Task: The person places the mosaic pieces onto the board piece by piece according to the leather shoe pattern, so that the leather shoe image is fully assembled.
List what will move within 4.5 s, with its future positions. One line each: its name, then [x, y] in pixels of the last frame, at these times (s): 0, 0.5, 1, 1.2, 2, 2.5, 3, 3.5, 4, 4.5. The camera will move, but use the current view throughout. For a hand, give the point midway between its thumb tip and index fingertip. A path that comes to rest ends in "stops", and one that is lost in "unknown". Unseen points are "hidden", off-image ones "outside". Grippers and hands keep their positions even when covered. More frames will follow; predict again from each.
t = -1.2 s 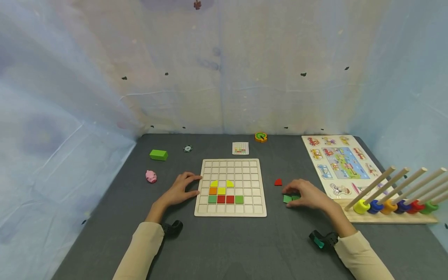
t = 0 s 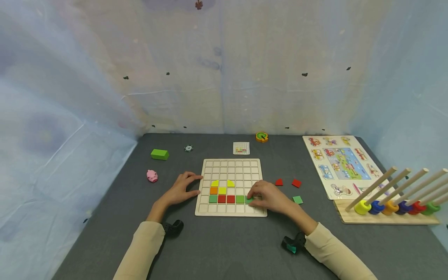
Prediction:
green square mosaic tile: [298, 200] [298, 200] [298, 200] [298, 200] [289, 196] [253, 194] [231, 192] stops
right hand: [246, 204] [250, 196] [277, 187] [285, 194] [284, 198] [249, 195] [228, 194] [228, 194] [241, 184] [268, 182]

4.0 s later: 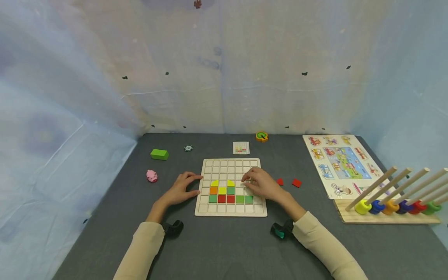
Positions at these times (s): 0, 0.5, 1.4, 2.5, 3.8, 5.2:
red quarter-circle mosaic tile: [280, 182] [277, 180] [273, 177] [266, 185] hidden hidden
red square mosaic tile: [297, 183] hidden hidden hidden [263, 183] [239, 191]
right hand: [241, 184] [268, 182] [269, 180] [273, 180] [259, 185] [244, 185]

